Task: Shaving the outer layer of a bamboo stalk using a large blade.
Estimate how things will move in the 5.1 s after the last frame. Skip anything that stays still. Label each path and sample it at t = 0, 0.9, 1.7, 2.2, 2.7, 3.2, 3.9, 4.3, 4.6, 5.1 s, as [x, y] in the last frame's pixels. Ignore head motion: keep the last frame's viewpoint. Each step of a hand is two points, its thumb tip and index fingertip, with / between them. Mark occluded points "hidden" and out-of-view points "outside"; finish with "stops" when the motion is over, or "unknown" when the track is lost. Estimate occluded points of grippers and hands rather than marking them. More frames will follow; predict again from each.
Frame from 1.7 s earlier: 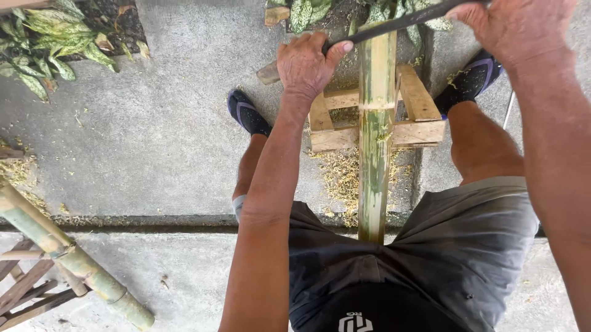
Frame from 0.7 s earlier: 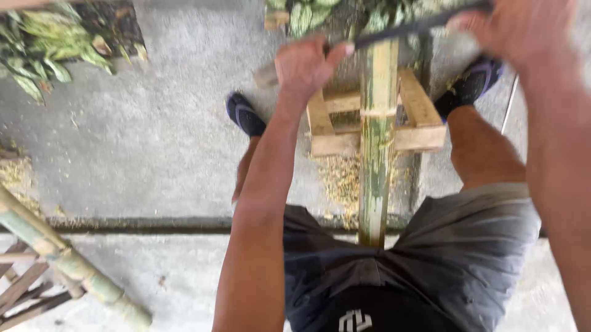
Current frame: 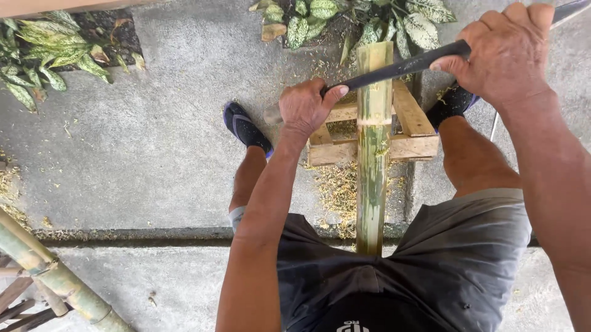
machete with wooden handle: [416, 64] [405, 120] [403, 62] [345, 78] [287, 105] [325, 123] [391, 114] [390, 95] [384, 98] [389, 113]
left hand: [345, 89]/[323, 97] [346, 132]/[318, 132] [349, 85]/[321, 96] [313, 153]/[316, 171] [285, 162]/[303, 174] [320, 172]/[323, 186] [349, 136]/[324, 140] [348, 115]/[322, 118] [345, 114]/[319, 119] [352, 122]/[327, 117]
right hand: [434, 58]/[475, 42] [432, 125]/[458, 111] [447, 53]/[471, 41] [374, 132]/[395, 91] [408, 10]/[412, 23] [374, 145]/[397, 117] [413, 113]/[423, 100] [412, 93]/[426, 81] [412, 98]/[425, 80] [417, 117]/[429, 101]

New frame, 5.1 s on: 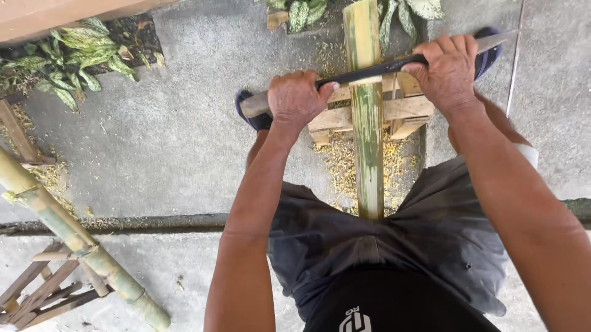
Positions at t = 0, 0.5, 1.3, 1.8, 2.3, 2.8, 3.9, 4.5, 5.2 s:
machete with wooden handle: [377, 71] [379, 65] [379, 63] [382, 73] [382, 53] [377, 73] [394, 56] [382, 69] [386, 74]
left hand: [336, 80]/[314, 80] [336, 80]/[313, 86] [341, 85]/[314, 90] [340, 83]/[314, 90] [344, 80]/[322, 92] [342, 78]/[316, 89] [337, 84]/[314, 92] stops
right hand: [407, 74]/[422, 59] [411, 61]/[430, 55] [411, 58]/[427, 59] [410, 75]/[419, 65] [411, 48]/[425, 46] [406, 68]/[417, 64] [413, 63]/[428, 60] [408, 67]/[424, 63] [408, 73]/[426, 66]

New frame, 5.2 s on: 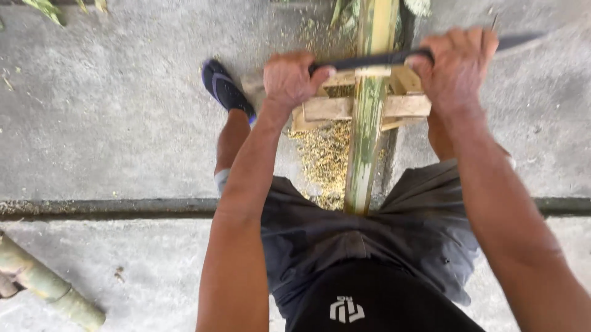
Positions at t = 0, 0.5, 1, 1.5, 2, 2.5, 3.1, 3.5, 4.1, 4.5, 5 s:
machete with wooden handle: [388, 59] [383, 61] [380, 55] [388, 55] [352, 73] [301, 149] [315, 128] [311, 114] [312, 106] [319, 107] [326, 111]
left hand: [334, 69]/[304, 73] [334, 73]/[304, 76] [332, 68]/[304, 68] [343, 74]/[314, 81] [339, 131]/[327, 147] [326, 181]/[319, 178] [340, 178]/[331, 168] [339, 172]/[327, 164] [342, 165]/[329, 164] [344, 164]/[329, 164] [353, 164]/[341, 161]
right hand: [411, 60]/[425, 55] [412, 61]/[424, 61] [405, 61]/[424, 58] [408, 54]/[418, 47] [409, 56]/[437, 24] [343, 164]/[347, 163] [362, 168]/[367, 143] [362, 161]/[348, 144] [342, 159]/[363, 146] [348, 157]/[363, 139] [356, 154]/[365, 139]

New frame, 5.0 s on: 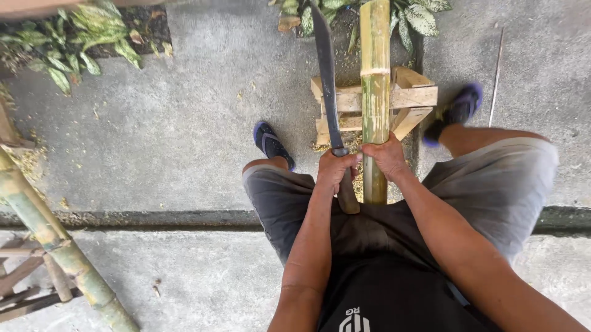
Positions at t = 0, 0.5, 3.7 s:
machete with wooden handle: [331, 109] [329, 111] [371, 54]
short partly shaved bamboo stalk: [375, 101] [367, 102] [354, 116]
left hand: [359, 156]/[348, 155] [361, 156]/[349, 158] [330, 68]/[303, 79]

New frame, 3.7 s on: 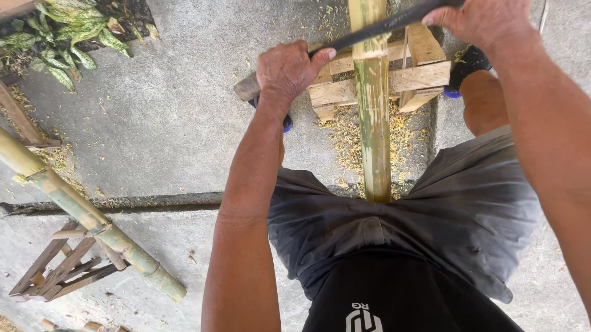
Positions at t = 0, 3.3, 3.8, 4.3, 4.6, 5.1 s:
machete with wooden handle: [383, 27] outside outside outside outside [378, 10]
left hand: [331, 53]/[302, 66] [285, 0]/[283, 3] [289, 1]/outside outside [293, 23]/[289, 27] [296, 40]/[291, 42]

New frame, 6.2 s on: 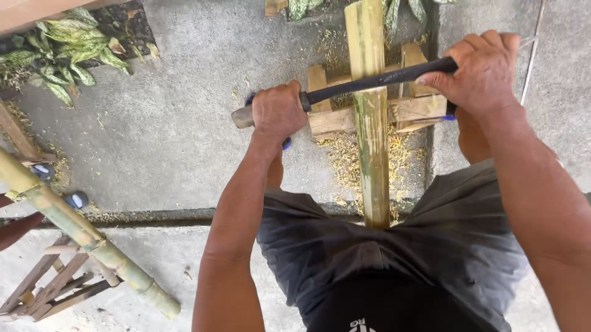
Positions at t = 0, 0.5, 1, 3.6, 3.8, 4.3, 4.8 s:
machete with wooden handle: [380, 80] outside [368, 21] [372, 13] [377, 72] [371, 58] [376, 61]
left hand: [302, 95]/[295, 98] [289, 22]/[283, 25] [298, 53]/[291, 57] [290, 56]/[288, 56] [302, 103]/[298, 106] [305, 85]/[300, 87] [303, 86]/[301, 87]

